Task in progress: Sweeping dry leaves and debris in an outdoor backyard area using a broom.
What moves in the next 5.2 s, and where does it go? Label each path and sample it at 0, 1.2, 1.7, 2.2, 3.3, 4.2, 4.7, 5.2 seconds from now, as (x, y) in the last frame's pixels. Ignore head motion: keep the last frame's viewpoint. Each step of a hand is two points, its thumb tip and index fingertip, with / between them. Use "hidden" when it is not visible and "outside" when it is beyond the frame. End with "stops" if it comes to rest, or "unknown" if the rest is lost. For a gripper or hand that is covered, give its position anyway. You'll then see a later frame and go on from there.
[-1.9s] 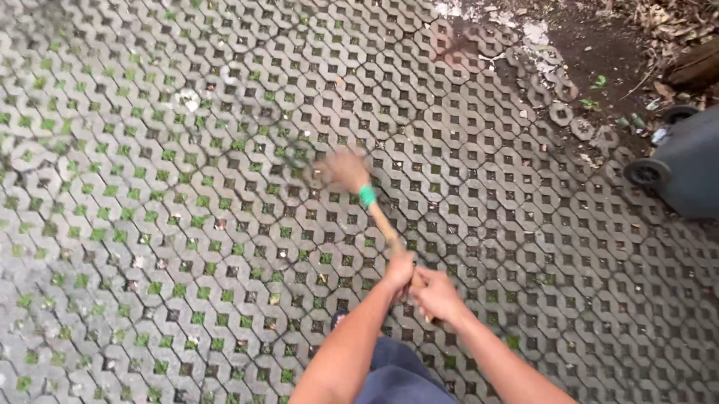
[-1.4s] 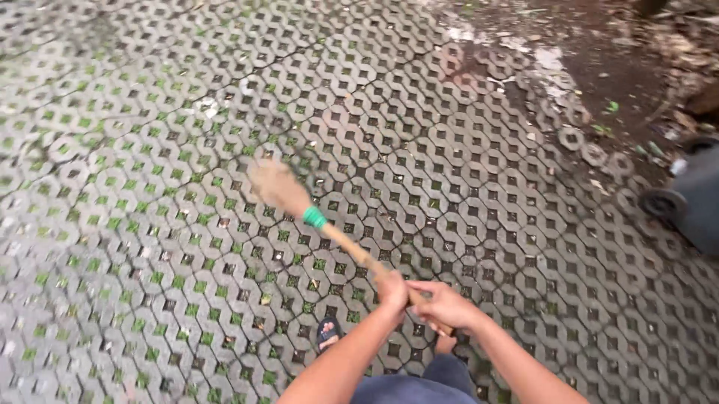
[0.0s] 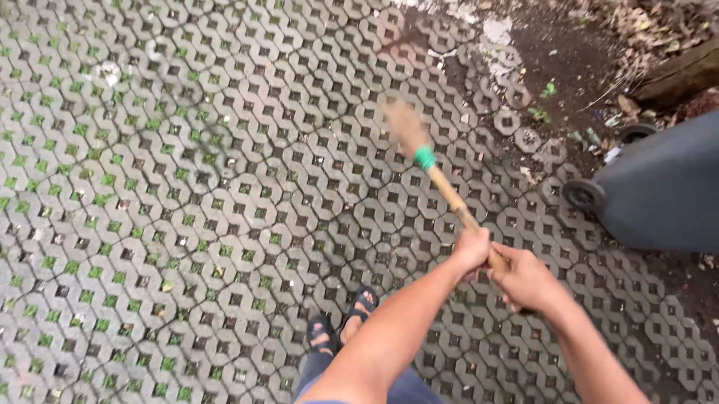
stick broom with bamboo handle and green band: (437, 176) (438, 238) (438, 234) (543, 130) (518, 148) (544, 97) outside outside
left hand: (485, 231)/(487, 242) (476, 266)/(479, 274) (496, 249)/(493, 257) (597, 194)/(584, 197) (556, 175)/(553, 184) (587, 117)/(595, 127) (708, 49)/(700, 63) (642, 36)/(630, 45)
right hand: (487, 276)/(484, 257) (511, 313)/(497, 298) (565, 283)/(537, 265) (645, 240)/(633, 206) (619, 184)/(599, 174) (672, 98)/(637, 93) outside (706, 21)/(681, 12)

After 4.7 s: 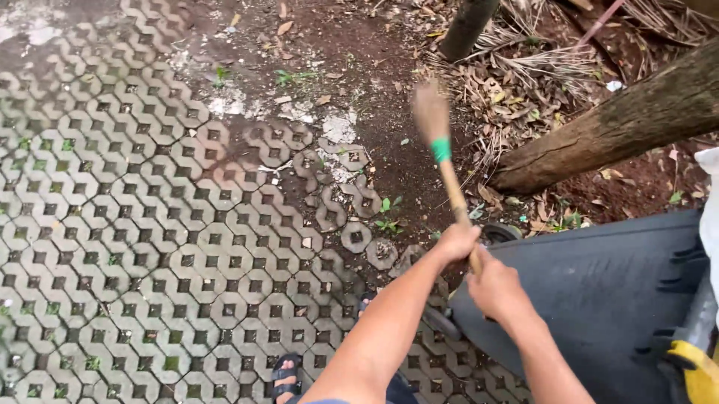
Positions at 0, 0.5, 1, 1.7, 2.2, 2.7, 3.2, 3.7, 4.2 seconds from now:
stick broom with bamboo handle and green band: (447, 171) (328, 178) (419, 156) (261, 135) (399, 68) (305, 72) (420, 92) (519, 38) (477, 79)
left hand: (475, 228)/(474, 239) (405, 212)/(399, 218) (433, 204)/(431, 213) (327, 166)/(335, 168) (400, 133)/(399, 136) (364, 131)/(371, 140) (438, 143)/(436, 153) (542, 111)/(536, 123) (490, 127)/(485, 139)
right hand: (474, 276)/(481, 245) (426, 244)/(410, 216) (423, 218)/(421, 217) (333, 174)/(327, 169) (371, 120)/(382, 112) (371, 125)/(364, 107) (439, 124)/(435, 131) (542, 114)/(550, 101) (508, 106)/(502, 110)

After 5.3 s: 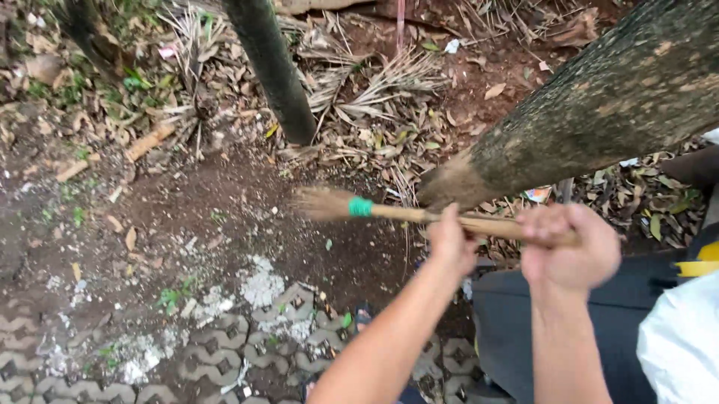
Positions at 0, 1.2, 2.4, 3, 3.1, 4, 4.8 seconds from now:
stick broom with bamboo handle and green band: (388, 211) (381, 146) (287, 291) (308, 163) (305, 119) (282, 196) (461, 208)
left hand: (454, 205)/(460, 212) (336, 226)/(331, 227) (177, 254)/(195, 248) (218, 159)/(211, 159) (212, 132)/(207, 131) (124, 186)/(156, 176) (398, 283)/(402, 272)
right hand: (584, 207)/(565, 232) (387, 235)/(384, 237) (245, 262)/(239, 261) (286, 159)/(285, 162) (278, 121)/(277, 125) (283, 229)/(274, 230) (442, 236)/(438, 232)

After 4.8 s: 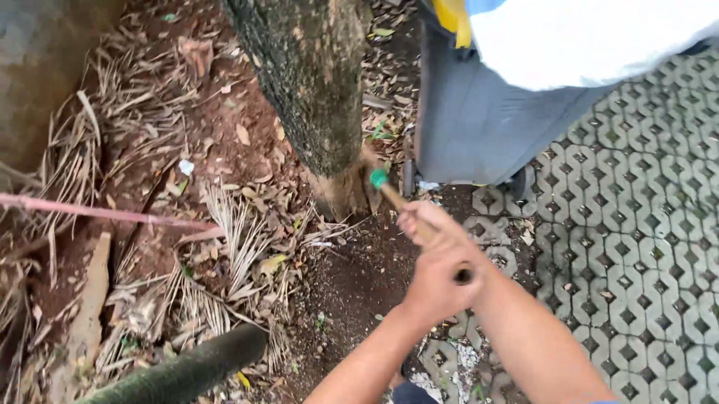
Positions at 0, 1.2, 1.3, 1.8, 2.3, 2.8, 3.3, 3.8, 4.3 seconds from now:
stick broom with bamboo handle and green band: (390, 192) (376, 170) (380, 175) (393, 302) outside outside outside outside outside
left hand: (481, 269)/(470, 264) (497, 253)/(486, 236) (513, 272)/(504, 251) outside/(425, 400) outside outside outside outside outside
right hand: (404, 208)/(401, 212) (421, 175)/(422, 182) (430, 182)/(434, 195) (505, 235)/(495, 237) outside outside outside outside outside

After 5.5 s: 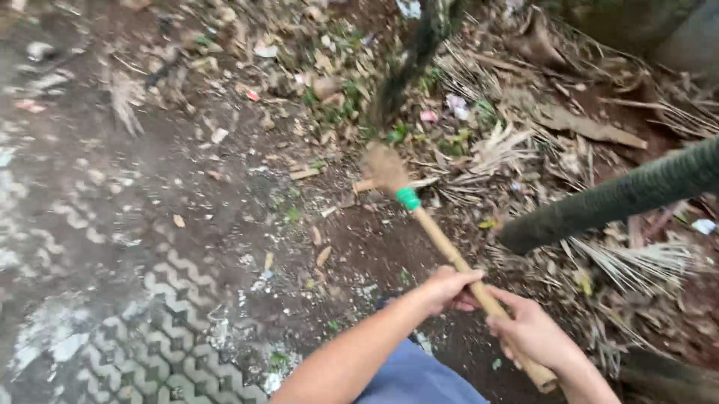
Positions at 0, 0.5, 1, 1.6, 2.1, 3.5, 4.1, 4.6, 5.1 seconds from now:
stick broom with bamboo handle and green band: (424, 220) (277, 209) (211, 183) (362, 155) (290, 141) (350, 178) (400, 158) (185, 171) (164, 201)
left hand: (479, 269)/(479, 283) (342, 242)/(346, 247) (260, 217)/(265, 218) (362, 215)/(365, 215) (324, 209)/(327, 205) (371, 237)/(370, 237) (421, 255)/(437, 236) (248, 225)/(248, 216) (224, 227)/(224, 227)
right hand: (481, 314)/(476, 284) (344, 281)/(342, 265) (253, 231)/(254, 233) (334, 223)/(335, 228) (312, 224)/(308, 233) (352, 246)/(346, 252) (426, 289)/(411, 276) (237, 244)/(241, 238) (198, 235)/(205, 239)

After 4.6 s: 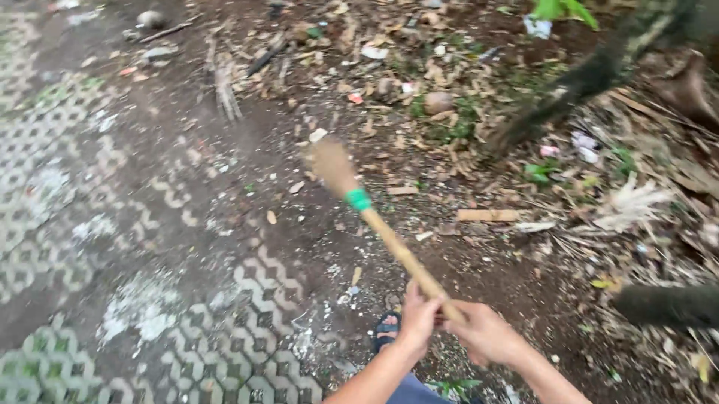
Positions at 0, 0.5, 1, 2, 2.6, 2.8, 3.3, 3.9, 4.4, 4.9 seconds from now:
stick broom with bamboo handle and green band: (373, 220) (320, 235) (426, 164) (486, 145) (431, 143) (438, 170) (553, 105) (432, 164) (499, 105) (357, 119)
left hand: (442, 296)/(431, 279) (372, 270)/(369, 269) (462, 248)/(453, 228) (505, 209)/(503, 204) (483, 189)/(476, 189) (488, 206)/(493, 210) (608, 171)/(594, 166) (474, 202)/(471, 204) (560, 172)/(537, 157) (411, 153)/(403, 158)
right hand: (448, 326)/(441, 314) (368, 287)/(371, 291) (452, 255)/(450, 266) (507, 207)/(501, 220) (502, 202)/(492, 190) (501, 211)/(496, 207) (606, 194)/(614, 174) (487, 201)/(479, 202) (562, 198)/(565, 180) (424, 156)/(415, 146)

